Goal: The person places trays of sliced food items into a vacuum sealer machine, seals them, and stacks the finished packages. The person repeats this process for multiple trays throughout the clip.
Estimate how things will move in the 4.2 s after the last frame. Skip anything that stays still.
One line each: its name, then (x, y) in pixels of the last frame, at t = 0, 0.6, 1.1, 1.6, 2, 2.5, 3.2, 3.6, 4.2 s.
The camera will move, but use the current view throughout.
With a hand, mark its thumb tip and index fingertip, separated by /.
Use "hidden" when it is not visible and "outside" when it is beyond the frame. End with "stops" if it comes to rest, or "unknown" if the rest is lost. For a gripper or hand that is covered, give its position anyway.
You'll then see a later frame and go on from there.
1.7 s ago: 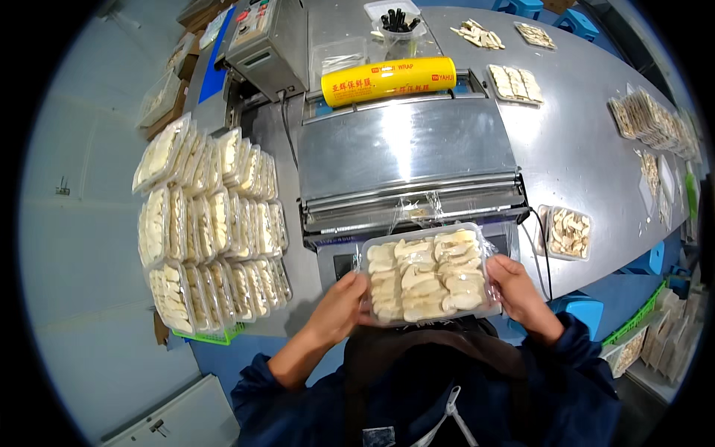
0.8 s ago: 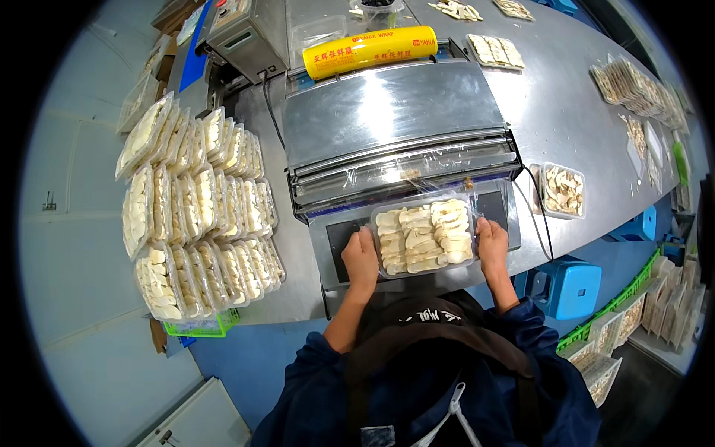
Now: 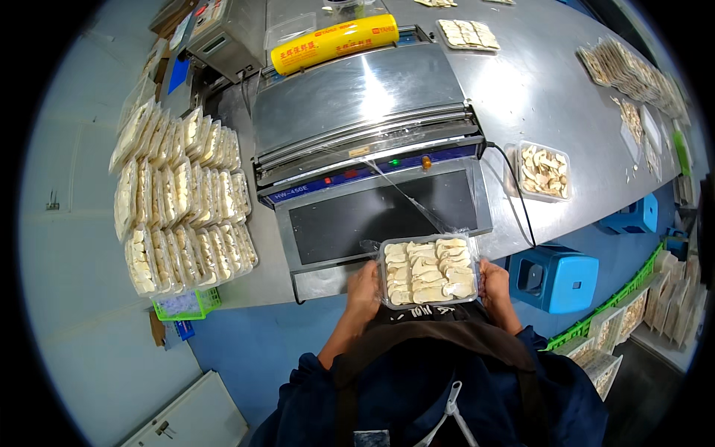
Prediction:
clear tray of sliced mushrooms: (429, 270) (505, 293) (486, 299) (464, 306) (422, 307) (412, 309) (434, 300) (444, 288) (424, 283)
left hand: (372, 261)/(373, 271) (453, 264)/(451, 273) (450, 266)/(468, 273) (431, 270)/(449, 273) (306, 259)/(335, 229) (342, 280)/(382, 275) (394, 323)/(389, 291) (424, 305)/(444, 292) (431, 310)/(446, 276)
right hand: (483, 260)/(482, 273) (537, 300)/(529, 308) (501, 289)/(486, 278) (505, 263)/(487, 241) (474, 250)/(456, 257) (437, 251)/(431, 221) (504, 211)/(456, 215) (527, 167)/(456, 150) (488, 161)/(422, 160)

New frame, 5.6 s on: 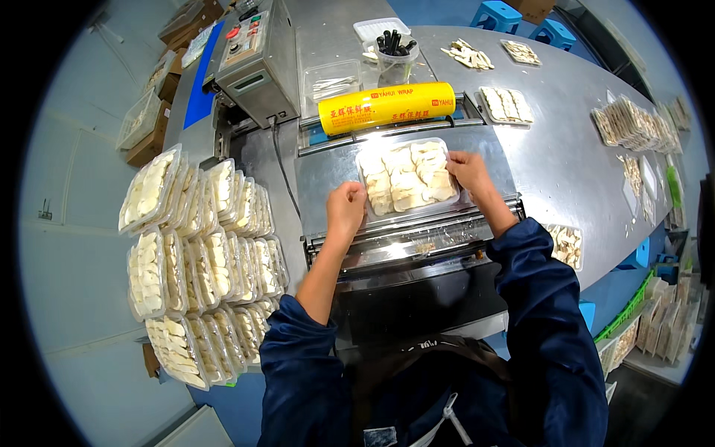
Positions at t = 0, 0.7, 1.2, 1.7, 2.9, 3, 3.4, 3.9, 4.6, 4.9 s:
clear tray of sliced mushrooms: (407, 177) (416, 182) (416, 182) (416, 182) (416, 182) (416, 182) (416, 182) (405, 194) (411, 205) (436, 293)
yellow roll of cling film: (387, 107) (387, 107) (387, 107) (387, 107) (396, 110) (400, 110) (402, 112) (388, 110) stops
left hand: (363, 190)/(364, 191) (353, 256)/(348, 265) (353, 239)/(355, 248) (370, 249)/(360, 241) (349, 292)/(342, 295) (343, 297)/(336, 299) (293, 314)/(301, 299) (356, 171)/(356, 156) (352, 215)/(366, 216) (365, 309)/(382, 311)
right hand: (446, 162)/(442, 161) (487, 229)/(489, 231) (478, 213)/(478, 221) (480, 228)/(488, 223) (527, 251)/(527, 245) (531, 262)/(533, 258) (580, 240)/(570, 235) (451, 157)/(446, 148) (477, 195)/(466, 205) (521, 280)/(506, 290)

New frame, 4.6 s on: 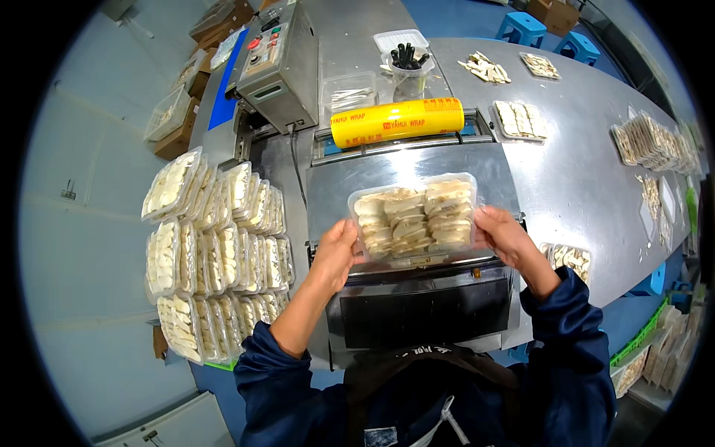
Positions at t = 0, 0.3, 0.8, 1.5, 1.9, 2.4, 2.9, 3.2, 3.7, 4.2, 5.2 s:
clear tray of sliced mushrooms: (414, 217) (427, 303) (426, 302) (440, 338) (446, 358) (460, 359) (439, 332) (430, 352) (427, 323) (433, 335) (430, 337)
small thin metal blade: hidden hidden hidden hidden hidden hidden hidden hidden (507, 274) (494, 297) (450, 360)
left hand: (353, 222)/(366, 224) (350, 310)/(367, 314) (371, 306)/(379, 304) (380, 329)/(386, 337) (414, 366)/(427, 364) (409, 339)/(414, 326) (392, 337)/(402, 340) (431, 322)/(424, 328) (386, 307)/(410, 295) (412, 319)/(423, 307) (410, 317)/(419, 308)
right hand: (475, 211)/(464, 220) (508, 299)/(493, 308) (477, 303)/(476, 310) (495, 330)/(490, 340) (479, 358)/(472, 342) (513, 338)/(503, 324) (500, 350)/(476, 351) (468, 334)/(447, 324) (509, 282)/(514, 282) (505, 319)/(504, 315) (458, 368)/(467, 368)

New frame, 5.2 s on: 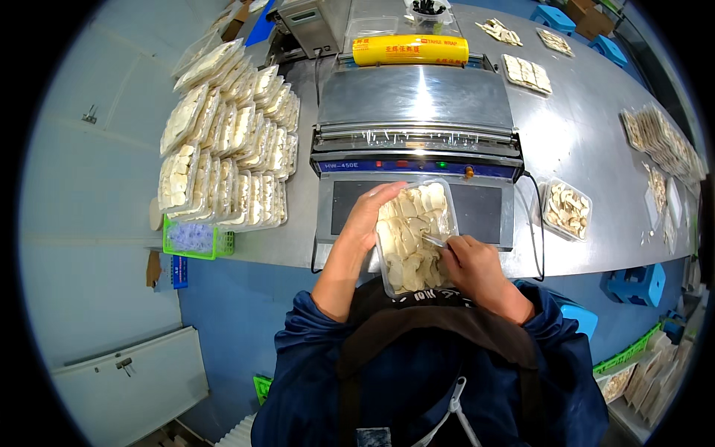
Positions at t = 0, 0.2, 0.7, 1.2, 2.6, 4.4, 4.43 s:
clear tray of sliced mushrooms: (418, 238) (417, 239) (415, 239) (403, 203) (167, 174) stops
clear tray of sliced mushrooms: (526, 74) (526, 74) (526, 74) (526, 74) (526, 74) (541, 113) (537, 116)
small thin metal blade: (436, 240) (445, 246) (463, 225) hidden (502, 207) hidden hidden
left hand: (397, 186)/(408, 185) (395, 188)/(405, 185) (386, 187)/(397, 185) (354, 176)/(381, 166) (163, 205)/(182, 214) (434, 186)/(431, 190) (437, 177)/(433, 177)
right hand: (444, 251)/(454, 254) (455, 255)/(462, 255) (464, 236)/(463, 248) (457, 220)/(451, 207) (499, 217)/(506, 210) (573, 119)/(572, 129) (570, 123)/(569, 133)

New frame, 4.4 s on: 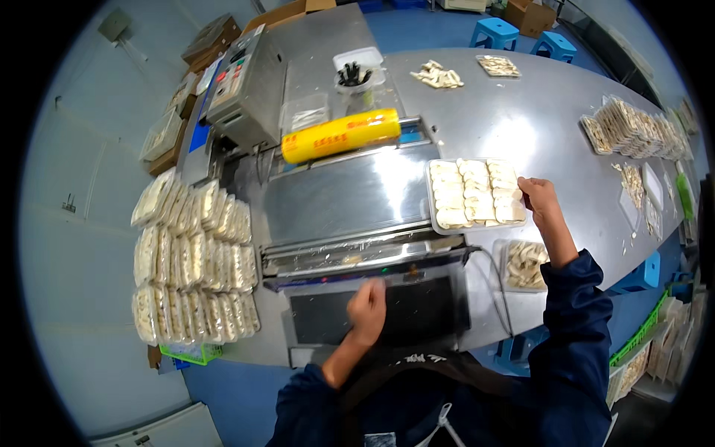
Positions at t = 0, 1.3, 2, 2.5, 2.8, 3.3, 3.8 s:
clear tray of sliced mushrooms: (477, 193) (346, 202) (346, 202) (346, 202) (346, 202) (345, 202) (336, 271)
yellow roll of cling film: (341, 135) (341, 135) (341, 135) (310, 141) (340, 136) stops
left hand: (379, 284)/(377, 283) (307, 263)/(293, 266) (303, 263)/(291, 262) (226, 289)/(233, 285) (284, 164)/(288, 156) (313, 207)/(314, 211) (297, 267)/(312, 265)
right hand: (519, 178)/(520, 190) (414, 244)/(437, 249) (434, 236)/(430, 231) (473, 245)/(473, 240) (401, 146)/(402, 141) (399, 201)/(406, 208) (417, 262)/(407, 269)

